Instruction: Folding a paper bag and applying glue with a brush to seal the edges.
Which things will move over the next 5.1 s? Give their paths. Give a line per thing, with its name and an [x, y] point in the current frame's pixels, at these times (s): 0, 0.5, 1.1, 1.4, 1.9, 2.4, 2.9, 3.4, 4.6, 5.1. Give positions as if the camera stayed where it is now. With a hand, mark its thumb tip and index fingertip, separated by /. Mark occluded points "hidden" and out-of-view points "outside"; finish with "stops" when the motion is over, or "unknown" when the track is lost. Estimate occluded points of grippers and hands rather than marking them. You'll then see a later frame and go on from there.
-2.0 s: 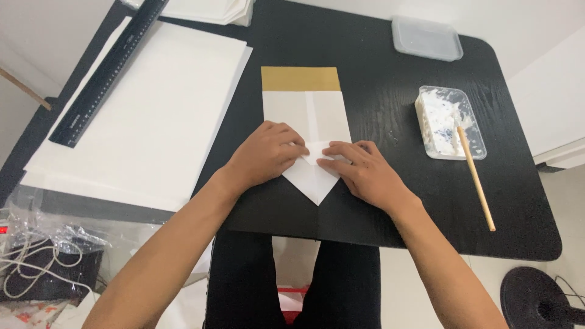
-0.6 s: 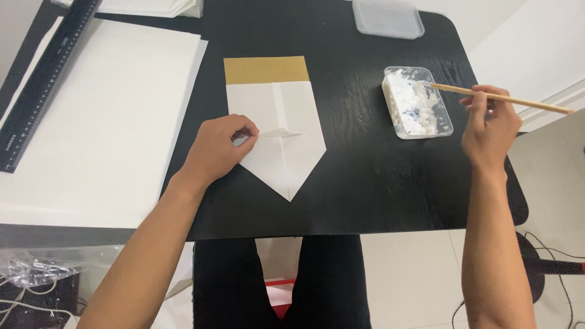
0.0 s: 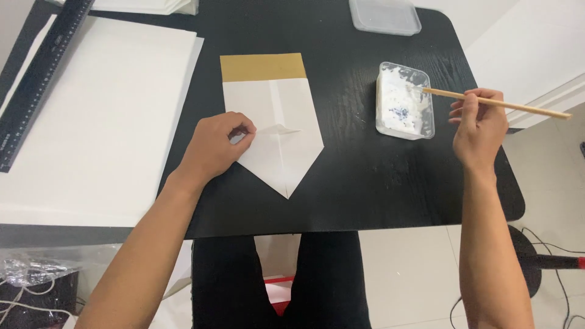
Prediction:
wooden-handled glue brush: [489, 101] [484, 83] [496, 81] [497, 81] [500, 91] [498, 102] [494, 114] [499, 116] [504, 109] [503, 106]
right hand: [473, 93]/[468, 95] [467, 76]/[459, 84] [491, 69]/[481, 81] [494, 67]/[478, 80] [475, 86]/[459, 106] [485, 85]/[478, 108] [474, 103]/[473, 116] [477, 108]/[476, 116] [475, 99]/[471, 109] [466, 98]/[467, 107]

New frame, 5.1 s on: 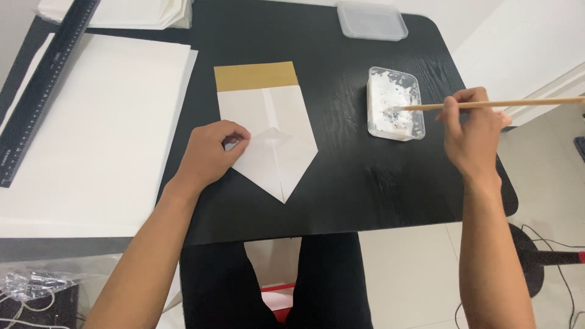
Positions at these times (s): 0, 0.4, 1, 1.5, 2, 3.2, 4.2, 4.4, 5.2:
wooden-handled glue brush: [484, 104] [473, 105] [472, 106] [489, 98] [504, 115] [473, 98] [486, 105] [483, 108] [384, 164]
right hand: [450, 99]/[452, 107] [439, 105]/[440, 109] [440, 107]/[439, 113] [453, 100]/[455, 111] [474, 102]/[475, 124] [448, 101]/[444, 111] [461, 100]/[454, 104] [463, 103]/[457, 105] [382, 159]/[371, 156]

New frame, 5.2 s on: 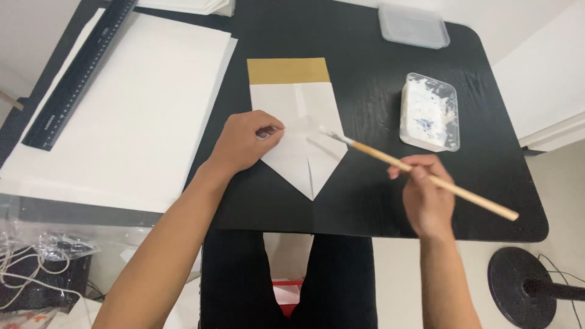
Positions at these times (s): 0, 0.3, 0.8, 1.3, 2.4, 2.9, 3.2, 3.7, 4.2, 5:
wooden-handled glue brush: [417, 172] [381, 189] [357, 193] [357, 196] [390, 174] [436, 108] [407, 84] [405, 88] [408, 87] [417, 96]
right hand: [415, 167]/[403, 162] [367, 181]/[371, 176] [347, 187]/[350, 178] [346, 189]/[346, 179] [392, 165]/[377, 162] [424, 104]/[416, 106] [389, 86]/[382, 88] [389, 90]/[382, 92] [387, 90]/[381, 93] [398, 96]/[394, 95]

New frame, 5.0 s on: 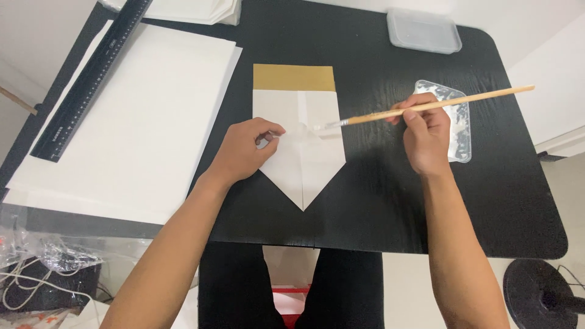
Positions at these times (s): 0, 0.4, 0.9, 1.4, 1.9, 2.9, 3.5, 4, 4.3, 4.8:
wooden-handled glue brush: [425, 107] [421, 111] [428, 109] [425, 110] [421, 113] [377, 177] [377, 177] [378, 177] [403, 166] [422, 153]
right hand: [405, 106]/[401, 106] [390, 116]/[388, 115] [409, 107]/[407, 107] [399, 114]/[396, 112] [401, 115]/[398, 113] [353, 169]/[353, 165] [355, 168]/[354, 166] [356, 168]/[355, 167] [387, 157]/[383, 151] [399, 147]/[394, 141]

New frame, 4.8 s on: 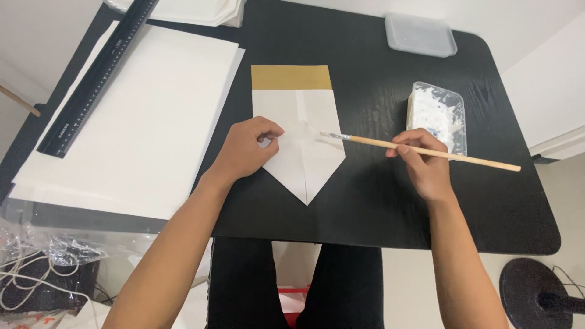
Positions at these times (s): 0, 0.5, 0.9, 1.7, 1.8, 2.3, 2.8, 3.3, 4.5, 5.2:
wooden-handled glue brush: [420, 151] [417, 155] [453, 146] [532, 164] [531, 165] [518, 173] [509, 172] [392, 190] [357, 204] [351, 208]
right hand: [397, 145]/[393, 140] [388, 147]/[388, 144] [439, 137]/[439, 131] [498, 143]/[488, 155] [496, 144]/[490, 156] [485, 150]/[483, 159] [498, 152]/[487, 166] [365, 180]/[366, 173] [334, 187]/[339, 180] [328, 191]/[332, 185]

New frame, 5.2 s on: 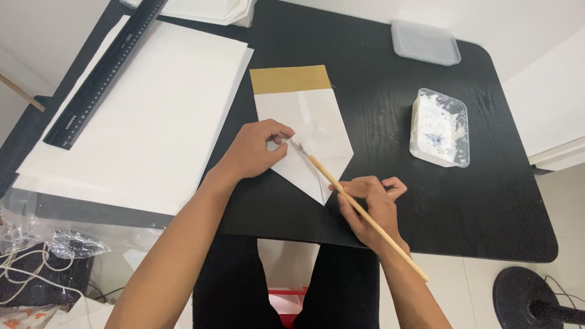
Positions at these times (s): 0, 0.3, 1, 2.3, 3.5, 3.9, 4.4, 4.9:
wooden-handled glue brush: [359, 209] [365, 204] [365, 205] [366, 209] [428, 107] [425, 109] [426, 112] [422, 115]
right hand: [336, 192]/[341, 186] [348, 189]/[352, 182] [342, 187]/[347, 179] [345, 189]/[348, 180] [393, 111]/[389, 111] [388, 112]/[385, 113] [390, 115]/[385, 114] [384, 116]/[380, 115]

